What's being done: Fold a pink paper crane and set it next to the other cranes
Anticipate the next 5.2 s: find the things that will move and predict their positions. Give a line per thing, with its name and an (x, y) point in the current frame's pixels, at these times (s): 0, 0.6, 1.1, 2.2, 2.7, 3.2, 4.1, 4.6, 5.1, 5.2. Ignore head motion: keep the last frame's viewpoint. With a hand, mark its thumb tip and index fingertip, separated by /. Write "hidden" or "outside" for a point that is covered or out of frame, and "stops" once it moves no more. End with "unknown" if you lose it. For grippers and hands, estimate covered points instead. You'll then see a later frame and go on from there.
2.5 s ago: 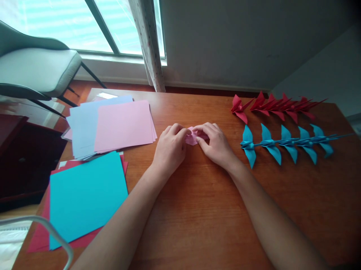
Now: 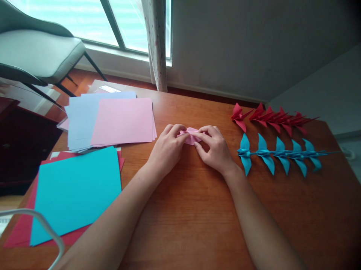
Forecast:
right hand: (197, 143)/(190, 135) (195, 143)/(191, 142) (195, 139)/(191, 140) (198, 139)/(197, 144) stops

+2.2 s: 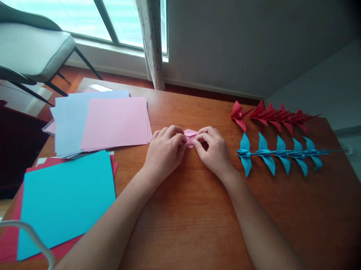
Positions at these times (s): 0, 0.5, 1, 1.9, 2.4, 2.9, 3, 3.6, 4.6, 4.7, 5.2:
right hand: (196, 140)/(195, 145) (196, 141)/(196, 145) (195, 140)/(196, 145) (196, 140)/(196, 144) (196, 141)/(196, 143) (195, 141)/(195, 143) (195, 141)/(196, 143) (196, 142)/(195, 141) (194, 140)/(194, 138) stops

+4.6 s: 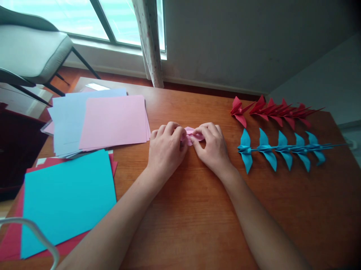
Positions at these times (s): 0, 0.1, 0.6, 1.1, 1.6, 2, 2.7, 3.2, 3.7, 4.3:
folded pink origami paper: (190, 135) (190, 135) (190, 135) (190, 136) (189, 133) (189, 135) (187, 140) (186, 143) (187, 139) (191, 137)
left hand: (184, 139)/(184, 138) (183, 139)/(184, 138) (183, 138)/(183, 137) (178, 140)/(184, 136) (185, 138)/(185, 133) (184, 136)/(185, 133) (179, 139)/(185, 132) (178, 137)/(185, 130) (175, 136)/(182, 126) (185, 140)/(185, 132)
right hand: (194, 137)/(193, 135) (194, 137)/(193, 136) (193, 137)/(193, 135) (200, 133)/(198, 133) (192, 138)/(188, 130) (194, 137)/(188, 131) (191, 137)/(192, 136) (189, 140)/(191, 138) (194, 136)/(191, 136) (196, 135)/(196, 136)

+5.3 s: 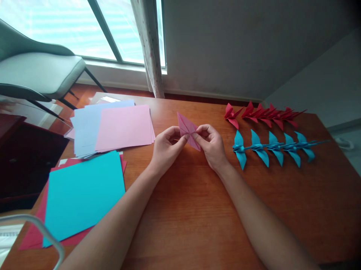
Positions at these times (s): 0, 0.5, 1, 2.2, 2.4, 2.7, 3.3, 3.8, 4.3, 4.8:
left hand: (190, 135)/(188, 135) (191, 135)/(188, 134) (188, 135)/(182, 126) (182, 140)/(190, 141) (183, 140)/(190, 143) (182, 139)/(189, 140) (183, 139)/(188, 139) (182, 139)/(188, 137) (185, 139)/(189, 139) (185, 139)/(187, 141)
right hand: (192, 133)/(198, 131) (190, 134)/(192, 133) (196, 130)/(197, 129) (192, 138)/(187, 136) (192, 139)/(187, 138) (191, 143)/(187, 138) (193, 140)/(189, 141) stops

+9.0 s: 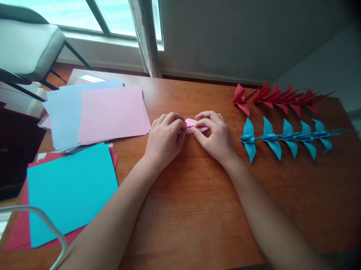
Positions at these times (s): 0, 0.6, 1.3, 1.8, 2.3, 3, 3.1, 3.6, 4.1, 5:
right hand: (194, 128)/(195, 131) (196, 127)/(195, 130) (196, 135)/(195, 137) (196, 133)/(196, 137) (196, 131)/(196, 134) (198, 128)/(198, 132) (198, 128)/(198, 132) (197, 129)/(196, 132) (195, 133)/(195, 136) (195, 130)/(198, 134)

